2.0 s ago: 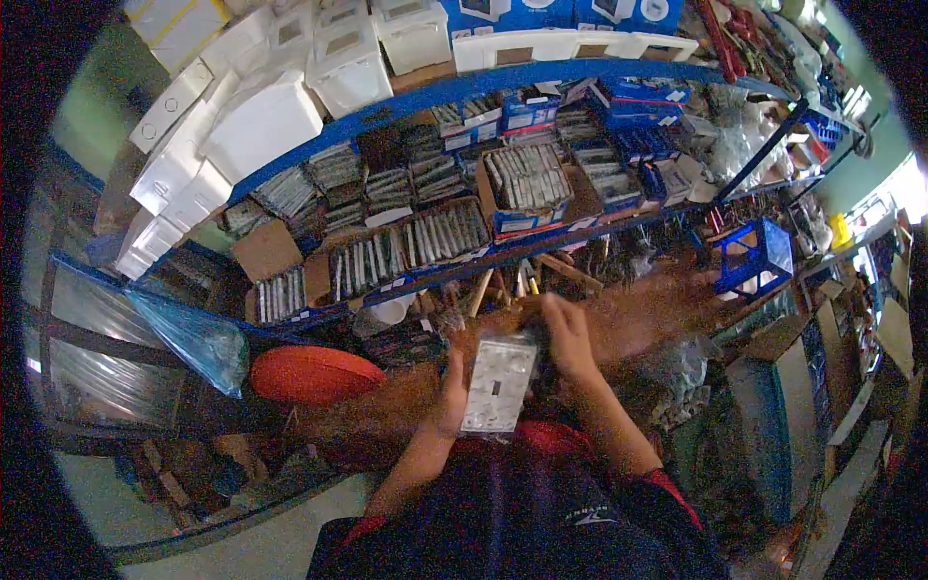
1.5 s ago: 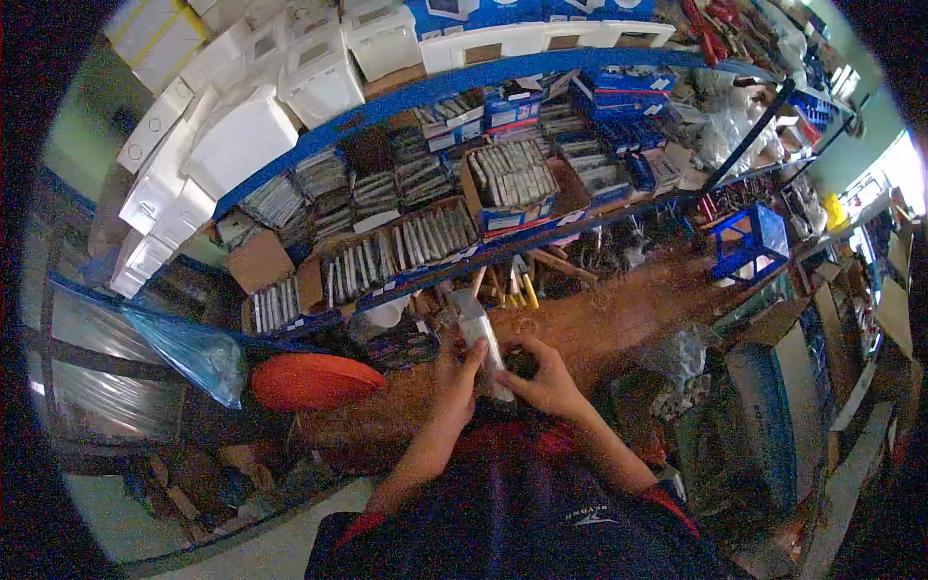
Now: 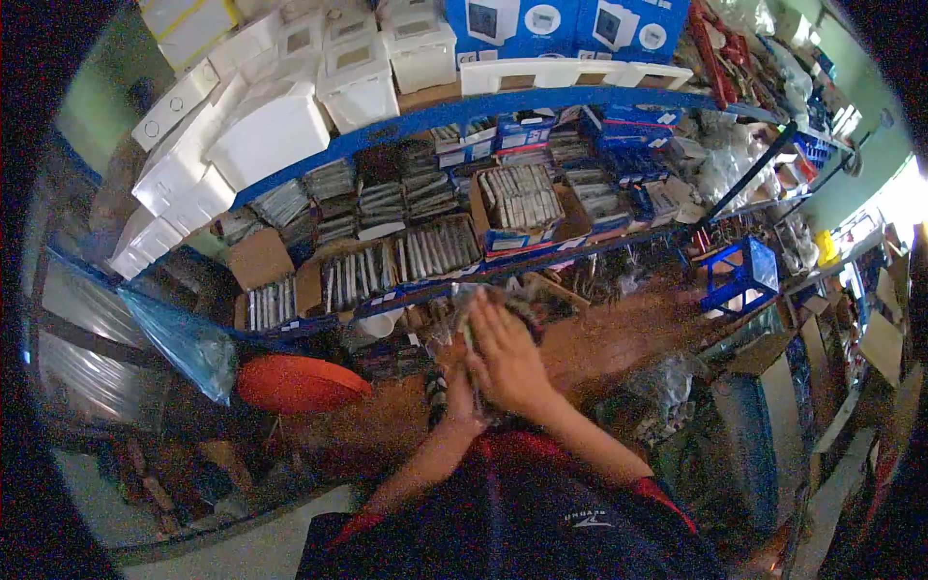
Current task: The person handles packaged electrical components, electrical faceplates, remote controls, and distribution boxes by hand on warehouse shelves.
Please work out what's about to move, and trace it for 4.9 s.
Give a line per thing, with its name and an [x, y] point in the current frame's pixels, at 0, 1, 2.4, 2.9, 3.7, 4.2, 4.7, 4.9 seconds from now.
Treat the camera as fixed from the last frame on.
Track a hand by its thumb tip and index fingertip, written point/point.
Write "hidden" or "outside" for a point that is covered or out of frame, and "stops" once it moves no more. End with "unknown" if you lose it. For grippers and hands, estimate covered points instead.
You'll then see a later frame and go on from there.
white faceplate in clear bag: [471, 341] [461, 351] [364, 291] hidden hidden hidden hidden hidden
dark wiping cloth: [510, 319] [525, 394] [410, 340] [413, 359] [415, 380] [419, 389] stops
left hand: [457, 348]/[473, 329] [443, 341]/[458, 331] [347, 306]/[359, 299] [305, 230]/[305, 233] [326, 215]/[324, 208] [330, 224]/[335, 224] [331, 210]/[330, 213] [321, 215]/[320, 214]
right hand: [473, 357]/[475, 306] [526, 397]/[527, 356] [403, 385]/[392, 366] [420, 370]/[420, 353] [415, 389]/[423, 373] [417, 394]/[426, 376] [417, 399]/[423, 381] [418, 399]/[424, 386]

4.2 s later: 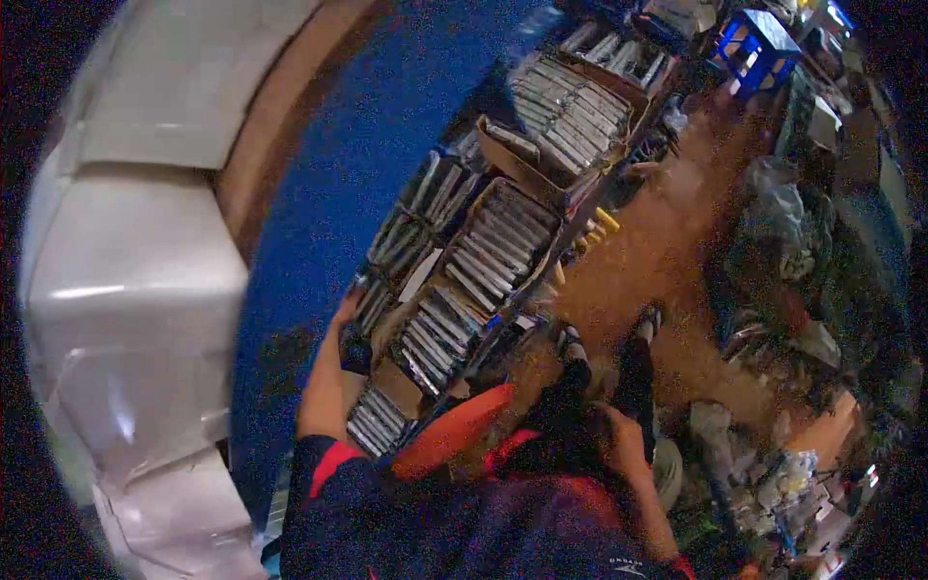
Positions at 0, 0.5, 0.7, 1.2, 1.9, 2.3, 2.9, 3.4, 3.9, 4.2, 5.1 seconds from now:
bagged faceplate with black and blue module: hidden hidden hidden hidden hidden hidden [335, 275] [344, 317] [478, 385] [505, 382] [528, 377]
left hand: [358, 295]/[362, 290] [347, 281]/[348, 282] [342, 289]/[340, 286] [342, 285]/[338, 274] [338, 285]/[334, 281] [333, 285]/[331, 289] [328, 293]/[319, 296] [334, 336]/[333, 339] [454, 401]/[451, 405] [263, 260]/[227, 243] [257, 255]/[231, 227]
right hand: [600, 430]/[598, 406] [599, 428]/[593, 405] [599, 425]/[595, 406] [599, 425]/[596, 401] [602, 427]/[601, 406] [597, 422]/[595, 399] [600, 426]/[599, 402] [576, 410]/[579, 392] [503, 401]/[500, 383] [526, 394]/[522, 379] [547, 392]/[546, 380]

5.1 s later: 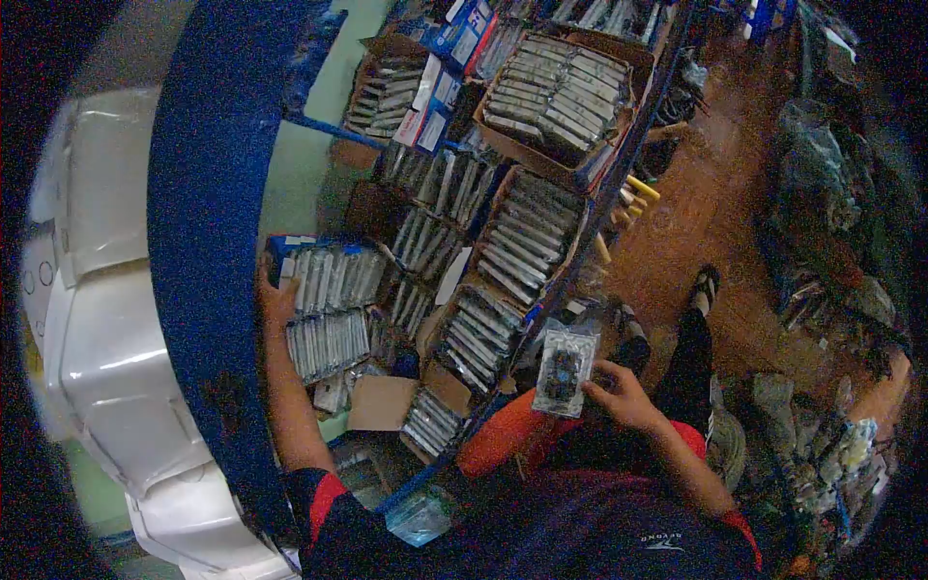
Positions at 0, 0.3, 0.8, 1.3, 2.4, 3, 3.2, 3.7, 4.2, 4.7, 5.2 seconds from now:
dark wiping cloth: hidden hidden hidden hidden hidden [764, 359] [735, 433] [754, 318] [741, 339] [831, 306] [753, 283]
bagged faceplate with black and blue module: [564, 370] [560, 372] [560, 381] [585, 384] [612, 368] [645, 381] [711, 400] [760, 405] [749, 415] [745, 419] [751, 369]
blue cardboard box of packaged faceplates: [328, 275] [323, 277] [315, 266] [442, 289] [500, 301] [494, 319] stops
left hand: [292, 277]/[263, 256] [281, 286]/[254, 270] [271, 308]/[249, 300] [366, 335]/[372, 329] [430, 381]/[424, 377] [610, 407]/[634, 371] [669, 399]/[682, 349] [746, 432]/[721, 372] [708, 429]/[717, 376] [700, 441]/[750, 386] [711, 373]/[733, 333]
right hand: [584, 385]/[584, 371] [580, 386]/[578, 371] [582, 393]/[582, 382] [608, 404]/[606, 389] [645, 386]/[639, 369] [775, 297]/[752, 277] [735, 426]/[722, 380] [749, 288]/[754, 275] [729, 345]/[731, 307] [841, 221]/[820, 247] [739, 264]/[750, 253]

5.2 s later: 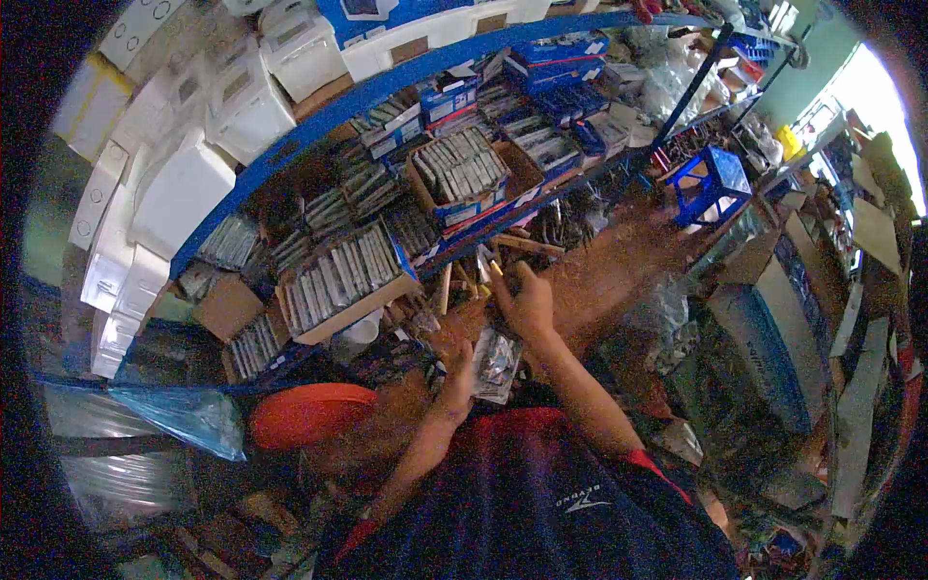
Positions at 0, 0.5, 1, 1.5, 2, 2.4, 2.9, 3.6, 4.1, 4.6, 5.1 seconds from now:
dark wiping cloth: [505, 294] [474, 323] [475, 299] [455, 331] [449, 342] [479, 393] [469, 332] [494, 352] [512, 331] [440, 316] [496, 308]
bagged faceplate with black and blue module: [496, 362] [470, 362] [465, 297] [431, 308] [421, 315] [411, 321] [421, 306] [435, 328] [428, 320] [428, 322] [440, 345]
left hand: [461, 341]/[491, 339] [444, 329]/[473, 316] [442, 314]/[474, 296] [406, 323]/[430, 305] [394, 334]/[428, 309] [373, 324]/[411, 292] [387, 313]/[419, 280] [396, 310]/[400, 288] [384, 305]/[384, 306] [428, 340]/[432, 329] [409, 340]/[412, 346]
right hand: [496, 276]/[509, 279] [478, 315]/[482, 281] [462, 323]/[449, 283] [453, 383]/[434, 359] [451, 365]/[443, 319] [485, 401]/[472, 376] [462, 349]/[471, 297] [478, 364]/[477, 349] [516, 325]/[510, 316] [436, 323]/[451, 310] [495, 288]/[497, 290]

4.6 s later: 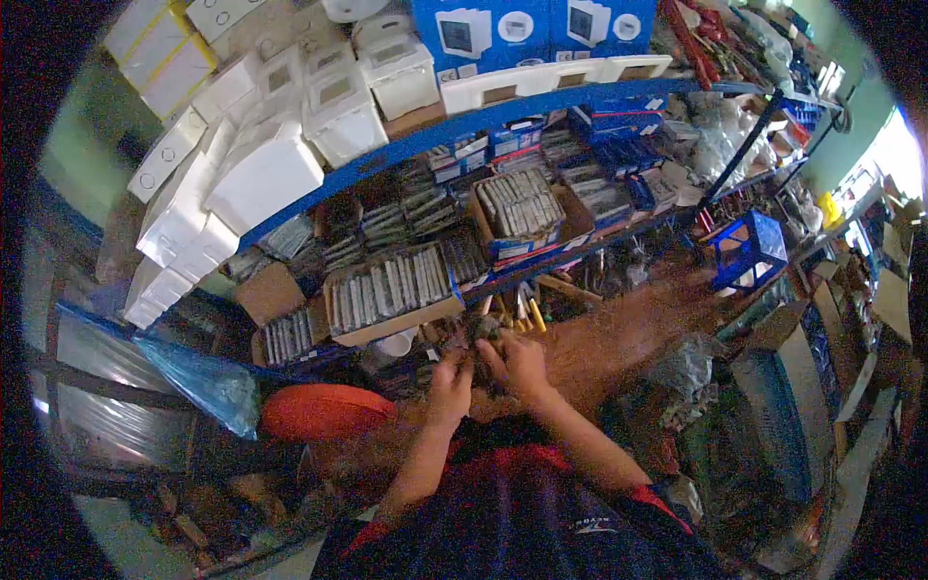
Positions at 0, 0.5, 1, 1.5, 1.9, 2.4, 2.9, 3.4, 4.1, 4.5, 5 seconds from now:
dark wiping cloth: [486, 341] [537, 342] [482, 334] [427, 282] [440, 319] [424, 338] [438, 347] [501, 364] [512, 343] [514, 347] [546, 346]
bagged faceplate with black and blue module: [471, 345] [479, 367] [435, 349] [397, 283] [404, 286] stops
bagged white faceplate with dark module: hidden hidden hidden hidden hidden [336, 217] [338, 212] [360, 263] [492, 381] [485, 381] [507, 368]
left hand: [470, 360]/[475, 351] [454, 357]/[455, 364] [389, 330]/[395, 328] [314, 259]/[314, 258] [337, 225]/[337, 225] [339, 220]/[337, 212] [331, 222]/[322, 206] [362, 281]/[349, 269] [485, 361]/[512, 339] [525, 388]/[520, 348] [466, 376]/[501, 356]
right hand: [481, 346]/[496, 336] [540, 324]/[540, 325] [468, 341]/[471, 332] [415, 287]/[429, 276] [436, 330]/[451, 304] [423, 346]/[435, 326] [433, 356]/[447, 329] [490, 363]/[499, 349] [502, 362]/[512, 307] [502, 372]/[516, 313] [533, 367]/[553, 322]

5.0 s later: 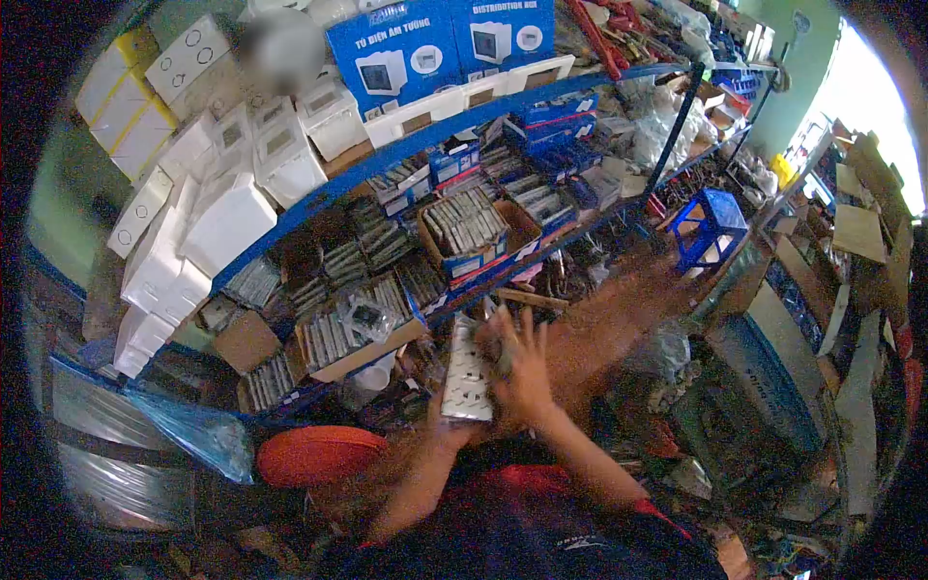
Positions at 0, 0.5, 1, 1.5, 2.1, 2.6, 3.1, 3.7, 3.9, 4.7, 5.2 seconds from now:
dark wiping cloth: [497, 342] [537, 363] [547, 351] [526, 363] [513, 368] [456, 369] [527, 354] [530, 363] [461, 394] [490, 373] [527, 355]
bagged white faceplate with dark module: [468, 371] [489, 387] [507, 379] [492, 395] [478, 398] [452, 379] [468, 393] [470, 399] [462, 383] [474, 400] [477, 395]
left hand: [431, 384]/[461, 362] [462, 386]/[490, 370] [483, 388]/[459, 354] [462, 370]/[456, 363] [429, 351]/[434, 350] [432, 362]/[441, 348] [422, 364]/[431, 361] [415, 367]/[428, 361] [431, 363]/[444, 359] [432, 364]/[446, 361] [423, 355]/[436, 346]
right hand: [490, 365]/[498, 318] [546, 355]/[531, 329] [523, 360]/[526, 346] [507, 373]/[511, 351] [494, 378]/[497, 356] [470, 390]/[454, 362] [522, 359]/[529, 340] [523, 362]/[530, 346] [474, 400]/[476, 385] [492, 375]/[496, 361] [541, 331]/[536, 329]

